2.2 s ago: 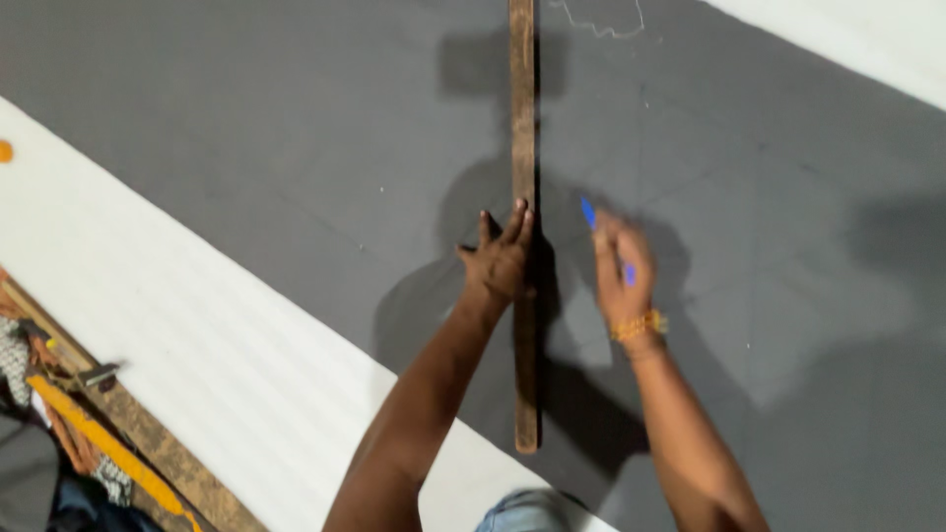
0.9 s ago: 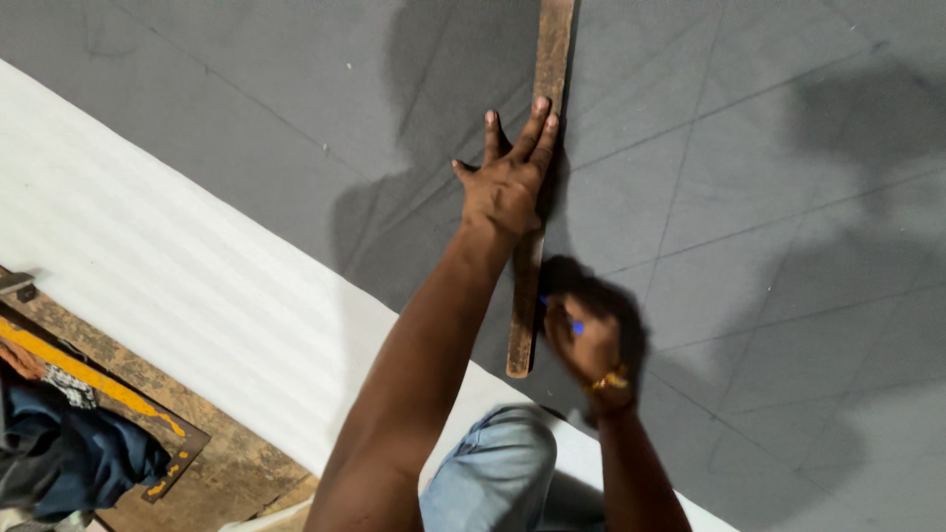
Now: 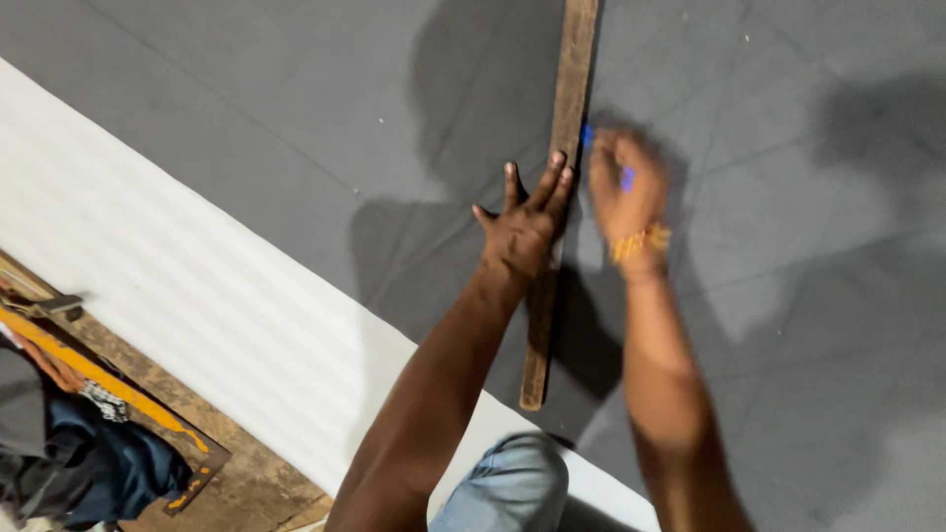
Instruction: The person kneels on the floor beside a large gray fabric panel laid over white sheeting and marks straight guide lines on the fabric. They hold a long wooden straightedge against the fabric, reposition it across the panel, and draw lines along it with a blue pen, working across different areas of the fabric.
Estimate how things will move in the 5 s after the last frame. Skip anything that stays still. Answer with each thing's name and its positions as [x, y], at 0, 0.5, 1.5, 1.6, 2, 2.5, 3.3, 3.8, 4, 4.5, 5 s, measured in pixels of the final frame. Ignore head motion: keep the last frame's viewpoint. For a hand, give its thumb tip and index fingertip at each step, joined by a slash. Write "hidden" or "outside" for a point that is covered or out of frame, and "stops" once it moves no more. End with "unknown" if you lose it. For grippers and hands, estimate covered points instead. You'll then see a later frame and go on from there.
long wooden straightedge: [565, 155] [563, 166] [465, 87] [454, 80] [460, 88] [463, 94] [454, 180] [454, 198] [461, 192] [465, 183] [467, 114]
blue pen: [608, 157] [662, 289] [659, 256] [658, 256] [660, 257] [663, 257] [669, 262] stops
left hand: [546, 247]/[569, 171] [543, 246]/[572, 160] [479, 254]/[451, 227] [468, 237]/[441, 210] [473, 232]/[442, 200] [475, 228]/[442, 194] [457, 311]/[433, 283] [460, 312]/[436, 285] [468, 310]/[441, 282] [470, 309]/[443, 280] [470, 303]/[447, 276]
right hand: [598, 143]/[599, 139] [637, 292]/[652, 271] [642, 265]/[655, 241] [643, 264]/[655, 240] [644, 264]/[655, 242] [645, 265]/[657, 242] [652, 267]/[661, 247] [654, 268]/[662, 247] [656, 266]/[664, 247] stops

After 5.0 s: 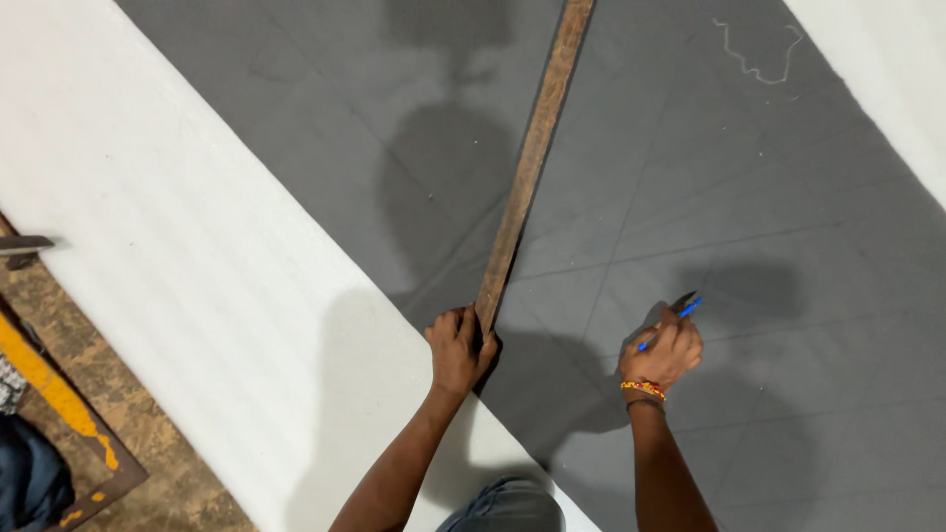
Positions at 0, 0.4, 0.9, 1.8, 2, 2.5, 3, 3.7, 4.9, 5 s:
long wooden straightedge: [529, 166] [530, 170] [531, 170] [536, 158] [542, 138] [547, 124] [538, 155] [544, 135] stops
blue pen: [670, 325] [671, 325] [671, 326] [682, 322] [650, 160] outside [566, 184] [613, 50] [600, 78] [583, 134]
left hand: [489, 334]/[473, 303] [489, 336]/[472, 305] [494, 337]/[470, 305] [513, 216]/[537, 161] [511, 222]/[535, 166] [504, 255]/[532, 175] [502, 249]/[537, 169] [503, 256]/[535, 177] stops
right hand: [654, 327]/[667, 307] [657, 329]/[668, 312] [657, 329]/[669, 310] [660, 311]/[678, 292] [644, 165]/[652, 142] outside [564, 181]/[560, 171] [608, 37]/[596, 48] [596, 79]/[593, 78] [579, 123]/[575, 121]

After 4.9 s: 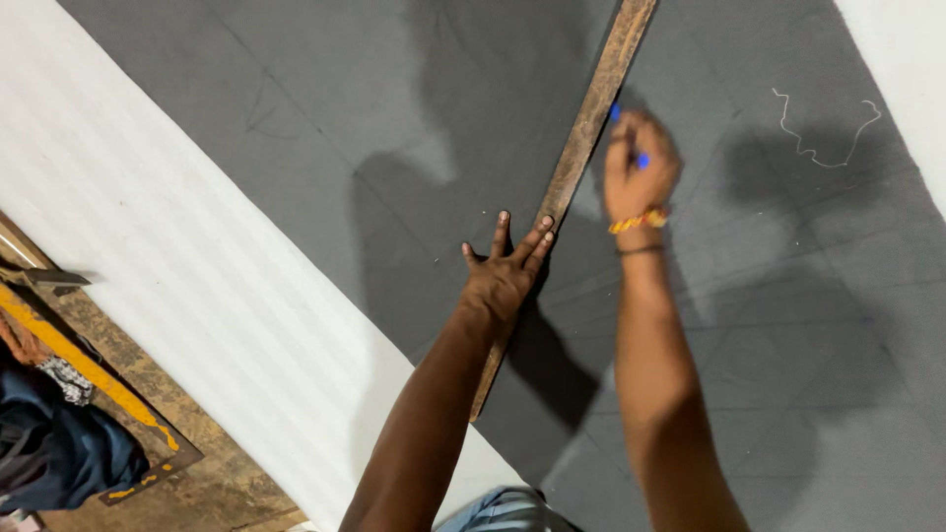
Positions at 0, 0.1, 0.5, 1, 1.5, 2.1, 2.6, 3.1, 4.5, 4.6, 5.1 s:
long wooden straightedge: [565, 185] [564, 185] [559, 202] [557, 199] [557, 177] [550, 167] [578, 155] [483, 37] [466, 63] [469, 53] [491, 58]
blue pen: [628, 136] [602, 202] [545, 328] [572, 313] [557, 309] [557, 286] [525, 325] [462, 217] [448, 306] stops
left hand: [506, 315]/[550, 235] [504, 316]/[549, 236] [507, 296]/[552, 235] [506, 299]/[550, 236] [512, 285]/[538, 237] [509, 279]/[541, 215] [368, 209]/[319, 161] [343, 212]/[306, 173] [477, 121]/[457, 58] [478, 120]/[456, 55] [492, 127]/[472, 57]
right hand: [623, 138]/[621, 133] [599, 189]/[594, 185] [541, 316]/[542, 306] [559, 312]/[568, 295] [544, 310]/[549, 296] [545, 294]/[552, 276] [492, 312]/[531, 308] [429, 212]/[467, 199] [422, 288]/[447, 291] stops

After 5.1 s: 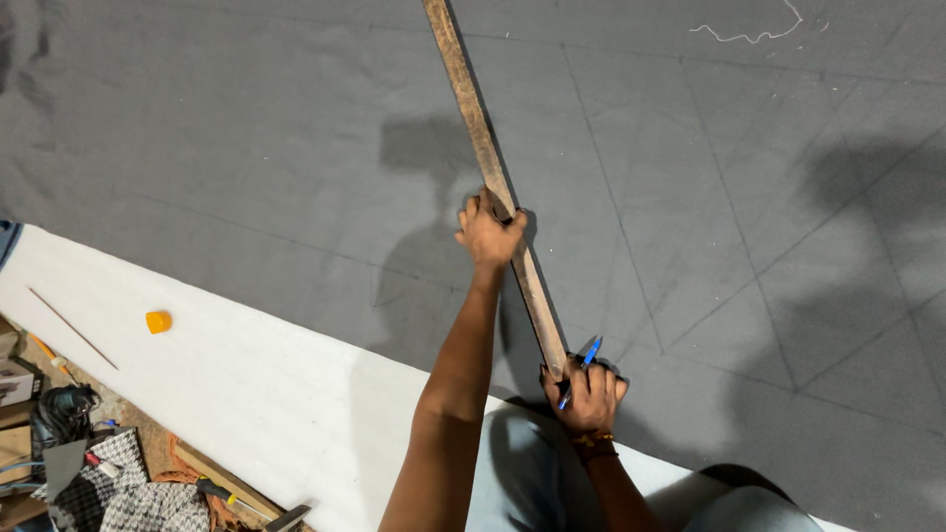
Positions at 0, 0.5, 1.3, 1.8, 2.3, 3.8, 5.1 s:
long wooden straightedge: [492, 174] [495, 177] [502, 202] [502, 205] [503, 199] [501, 166] [500, 169]
blue pen: [581, 372] [580, 373] [577, 377] [574, 377] [575, 376] [504, 63] [526, 130]
left hand: [524, 219]/[483, 189] [526, 216]/[486, 189] [523, 216]/[480, 186] [523, 215]/[483, 182] [527, 214]/[484, 184] [530, 242]/[508, 187] [526, 245]/[506, 180]
right hand: [546, 370]/[569, 360] [545, 369]/[570, 359] [542, 376]/[567, 360] [538, 379]/[563, 362] [540, 376]/[565, 359] [492, 62]/[491, 53] [515, 133]/[517, 133]

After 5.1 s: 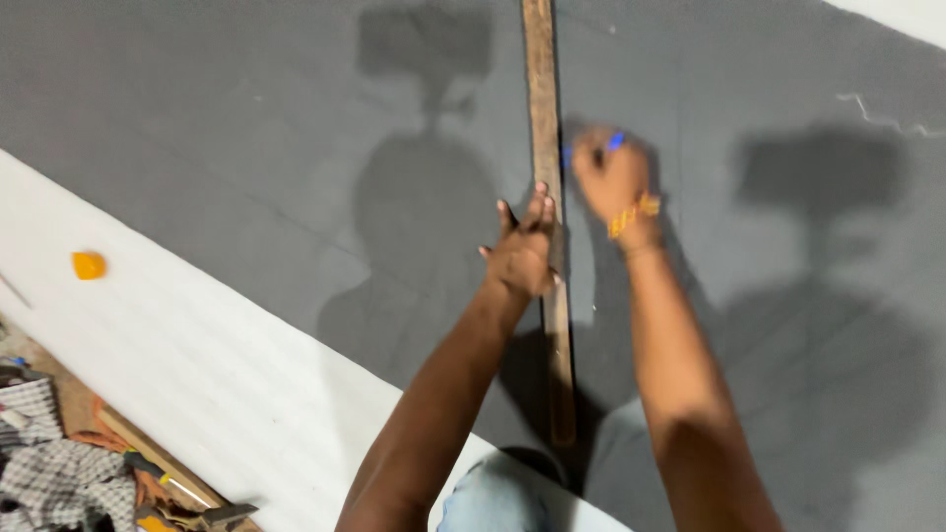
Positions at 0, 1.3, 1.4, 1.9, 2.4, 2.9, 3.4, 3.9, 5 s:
long wooden straightedge: [548, 185] [515, 166] [476, 153] [444, 147] [442, 146] [448, 213] [443, 215] [455, 217] [439, 152]
blue pen: [593, 148] [547, 389] [519, 377] [479, 343] [474, 339] [552, 401] [550, 399] [549, 390] [534, 346]
left hand: [557, 281]/[551, 199] [532, 237]/[508, 187] [502, 224]/[476, 175] [467, 206]/[443, 156] [465, 204]/[438, 150] [472, 369]/[436, 337] [461, 377]/[436, 350] [480, 362]/[455, 339] [452, 332]/[425, 311]
right hand: [580, 150]/[579, 148] [517, 391]/[538, 367] [494, 380]/[512, 353] [450, 352]/[467, 325] [440, 351]/[462, 320] [528, 398]/[539, 380] [529, 397]/[539, 376] [530, 389]/[537, 368] [516, 346]/[516, 318]

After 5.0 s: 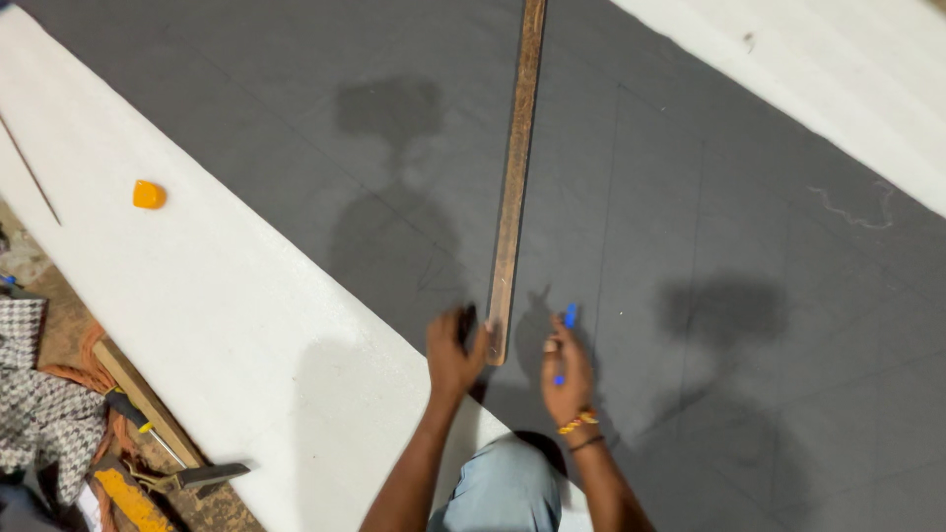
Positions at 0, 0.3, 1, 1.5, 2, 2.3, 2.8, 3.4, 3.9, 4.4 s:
long wooden straightedge: [517, 170] [515, 185] [530, 165] [527, 208] [530, 185] [531, 201] [529, 222] [532, 199] [528, 191] [530, 160]
blue pen: [565, 344] [609, 252] [564, 60] [531, 323] [566, 123] [565, 105] [538, 327] [557, 159] [588, 236] [575, 231]
left hand: [491, 322]/[467, 302] [511, 217]/[435, 183] [521, 238]/[441, 213] [520, 256]/[437, 225] [520, 256]/[438, 228] [522, 260]/[441, 234] [522, 270]/[439, 233] [521, 266]/[437, 233] [518, 253]/[438, 223] [534, 225]/[505, 203]
right hand: [547, 342]/[554, 317] [601, 248]/[602, 231] [555, 50]/[553, 43] [528, 318]/[524, 311] [563, 126]/[556, 134] [560, 106]/[555, 104] [529, 318]/[531, 328] [553, 159]/[550, 162] [574, 252]/[578, 231] [567, 245]/[564, 222]

